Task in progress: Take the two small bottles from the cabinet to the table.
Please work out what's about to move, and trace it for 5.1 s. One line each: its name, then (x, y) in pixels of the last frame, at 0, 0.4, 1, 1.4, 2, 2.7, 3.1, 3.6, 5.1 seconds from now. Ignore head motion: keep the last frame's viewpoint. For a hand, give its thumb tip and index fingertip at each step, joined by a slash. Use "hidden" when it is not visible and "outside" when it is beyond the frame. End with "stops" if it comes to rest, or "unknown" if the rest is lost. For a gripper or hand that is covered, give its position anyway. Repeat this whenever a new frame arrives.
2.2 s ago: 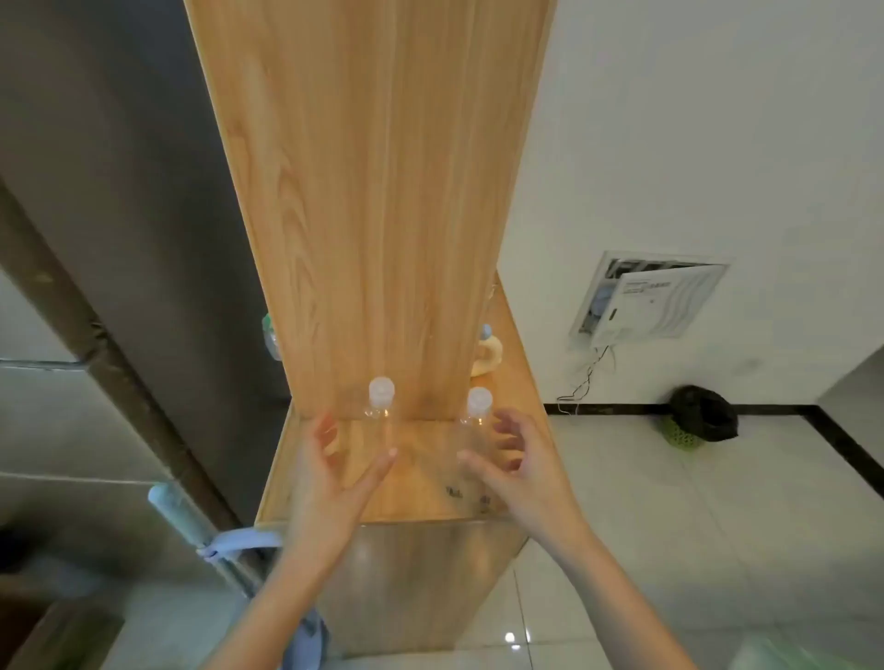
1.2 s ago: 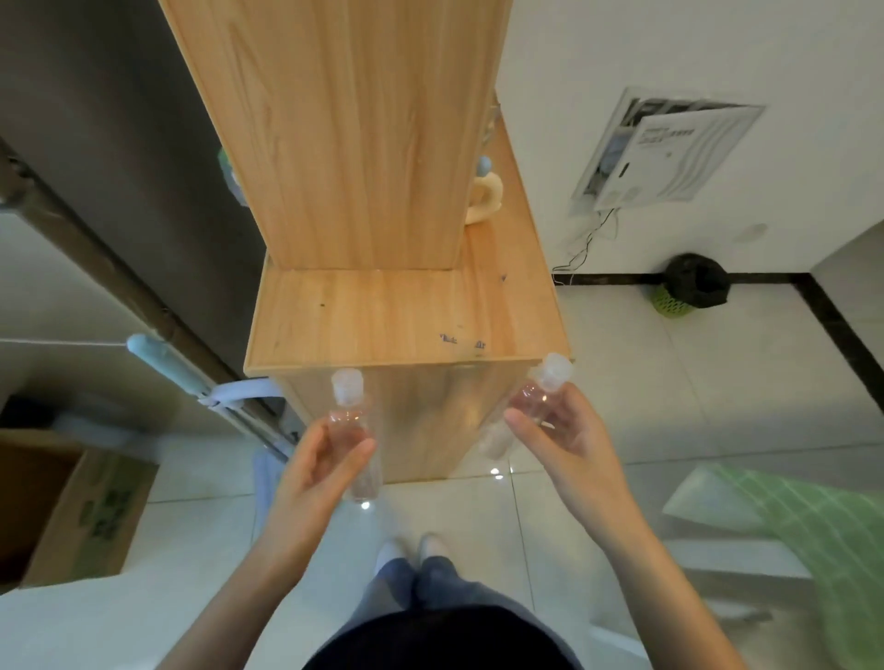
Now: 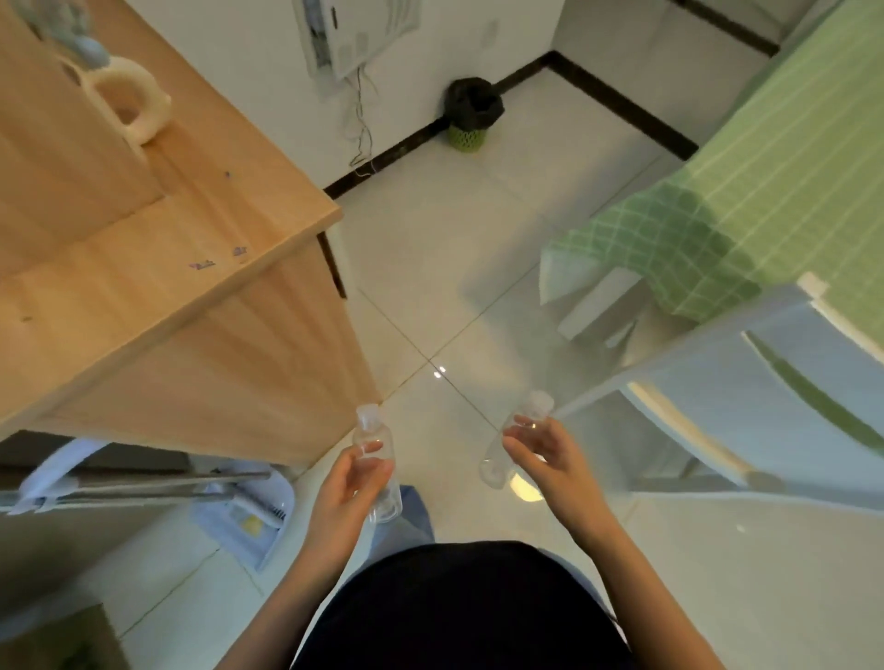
small clear plastic bottle: (376, 467) (558, 543) outside outside outside outside outside outside outside
small clear plastic bottle: (512, 442) (695, 582) outside outside outside outside outside outside outside
small translucent bottle cap: (369, 416) (580, 500) outside outside outside outside outside outside outside
small translucent bottle cap: (539, 405) (753, 561) outside outside outside outside outside outside outside
left hand: (389, 465)/(390, 448) (564, 538)/(570, 517) outside outside outside outside outside outside outside
right hand: (503, 438)/(508, 423) (689, 575)/(699, 557) outside outside outside outside outside outside outside

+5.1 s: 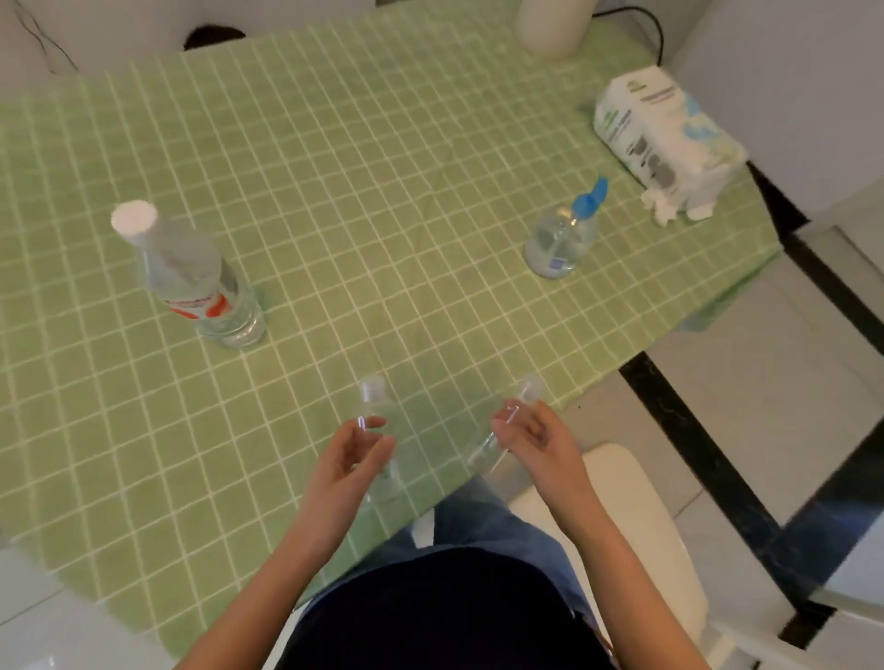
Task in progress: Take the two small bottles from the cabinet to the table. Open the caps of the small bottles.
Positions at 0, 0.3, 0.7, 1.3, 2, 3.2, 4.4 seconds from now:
small clear plastic bottle: (378, 437) (418, 364) (500, 321) (467, 299) (370, 277) (387, 289) (387, 289)
small clear plastic bottle: (501, 430) (524, 327) (582, 265) (528, 261) (500, 273) (521, 337) (515, 347)
small translucent bottle cap: (373, 390) (411, 322) (491, 282) (458, 263) (374, 253) stops
small translucent bottle cap: (530, 390) (543, 290) (572, 236) (518, 228) (496, 231) (532, 310) (524, 320)
left hand: (393, 440)/(393, 432) (428, 371)/(424, 358) (512, 325)/(498, 316) (473, 300)/(457, 284) (391, 270)/(360, 256) (523, 338)/(504, 318) (530, 354)/(500, 344)
right hand: (491, 427)/(496, 417) (512, 336)/(516, 320) (567, 275)/(547, 274) (511, 268)/(496, 256) (482, 273)/(475, 253) (532, 333)/(501, 315) (518, 335)/(500, 320)

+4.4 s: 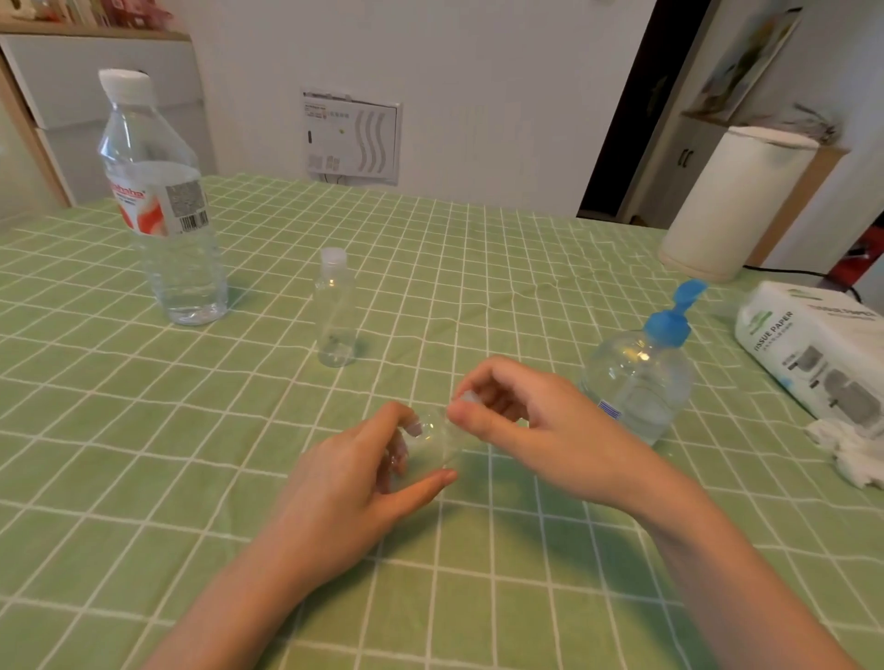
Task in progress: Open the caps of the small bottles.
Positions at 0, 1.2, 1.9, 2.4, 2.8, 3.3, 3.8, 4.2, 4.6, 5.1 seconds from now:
small clear plastic bottle: (336, 312) (336, 312) (336, 312) (336, 312) (338, 310) (434, 445) (431, 479) (422, 471) stops
small clear plastic bottle: (425, 442) (431, 330) stops
small translucent bottle cap: (333, 258) (333, 258) (333, 258) (333, 258) (339, 260) (482, 406) (487, 449) (474, 443) (477, 442) (489, 443)
small translucent bottle cap: (468, 403) (485, 341) (487, 358) stops
left hand: (462, 494)/(426, 454) (448, 334)/(430, 308) (456, 349)/(418, 304) (356, 348)/(308, 332) (368, 312)/(337, 293) (455, 486)/(428, 440) (460, 513)/(429, 479) (449, 501)/(418, 462) (450, 503)/(422, 464) (451, 509)/(423, 470)
right hand: (439, 418)/(443, 408) (465, 345)/(483, 330) (470, 365)/(485, 337) (478, 398)/(477, 375) (467, 424)/(460, 402) (461, 405)/(459, 396) (447, 442)/(465, 437) (450, 442)/(463, 438) (448, 448)/(456, 442) (463, 453)/(449, 435)

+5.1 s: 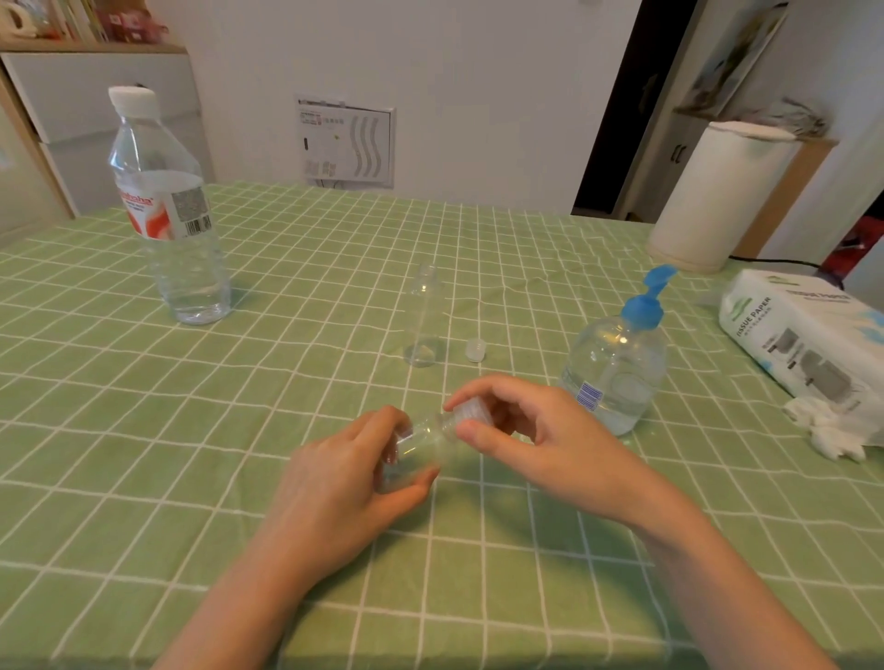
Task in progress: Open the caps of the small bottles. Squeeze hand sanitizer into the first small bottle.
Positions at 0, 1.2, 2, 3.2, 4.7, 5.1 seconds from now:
small clear plastic bottle: (420, 445) (515, 371) (612, 327) (613, 338) (615, 339) (612, 345)
small translucent bottle cap: (471, 413) hidden hidden (487, 393) stops
left hand: (442, 481)/(416, 447) (542, 382)/(524, 364) (646, 327)/(634, 326) (642, 337)/(634, 334) (646, 329)/(640, 326) (644, 343)/(631, 339)
right hand: (451, 428)/(438, 412) (568, 392)/(559, 388) (622, 197)/(598, 251) (579, 237)/(577, 288) (578, 245)/(577, 270) (574, 273)/(578, 285)

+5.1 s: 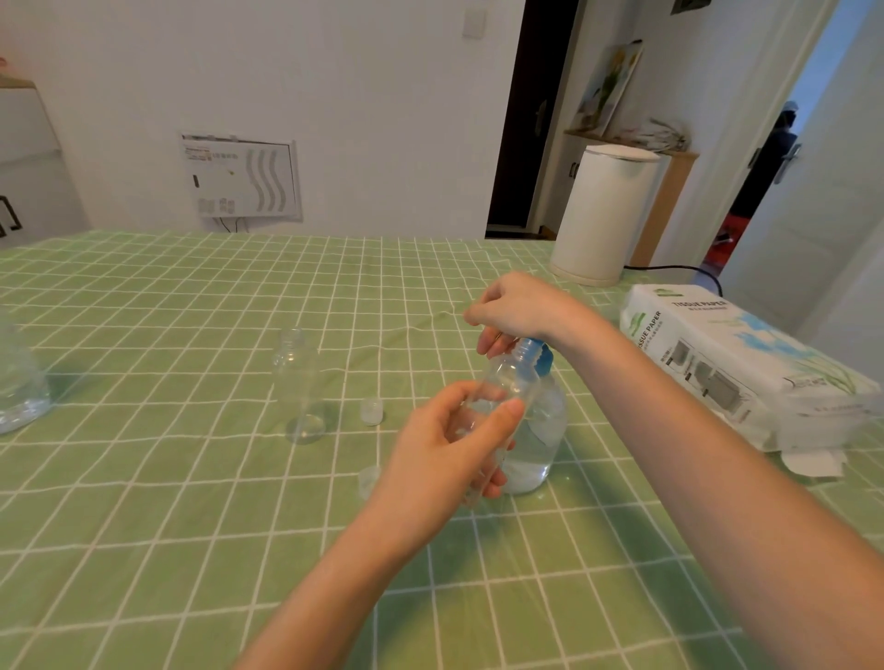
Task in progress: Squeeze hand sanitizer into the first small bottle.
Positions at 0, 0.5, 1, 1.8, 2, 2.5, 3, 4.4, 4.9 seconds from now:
right hand: (464, 316)/(474, 325) (466, 302)/(471, 309) (469, 292)/(473, 299) (468, 294)/(473, 299) (463, 300)/(471, 306) (466, 317)/(473, 318) (471, 313)/(477, 312) (464, 304)/(472, 305) (468, 309)/(464, 314)

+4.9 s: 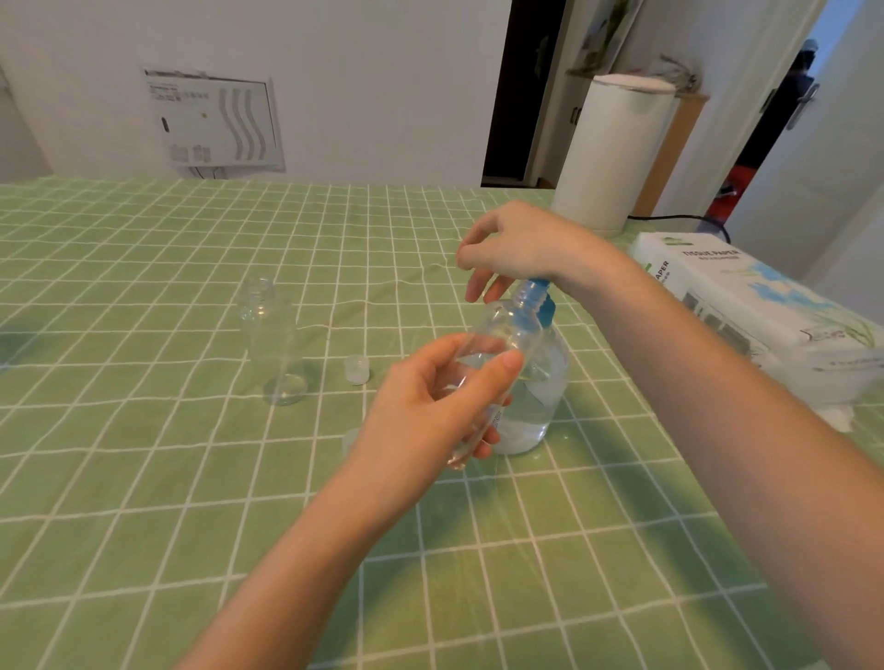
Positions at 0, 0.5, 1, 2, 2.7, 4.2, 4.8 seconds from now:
left hand: (520, 356)/(520, 342) (520, 354)/(524, 341) (524, 349)/(524, 335) (527, 357)/(525, 344) (534, 358)/(529, 343) (536, 346)/(533, 337) (528, 355)/(525, 352)
right hand: (460, 257)/(455, 263) (460, 256)/(468, 257) (455, 243)/(454, 249) (459, 252)/(464, 256) (455, 251)/(460, 253) (475, 217)/(459, 240) (471, 261)/(466, 293)

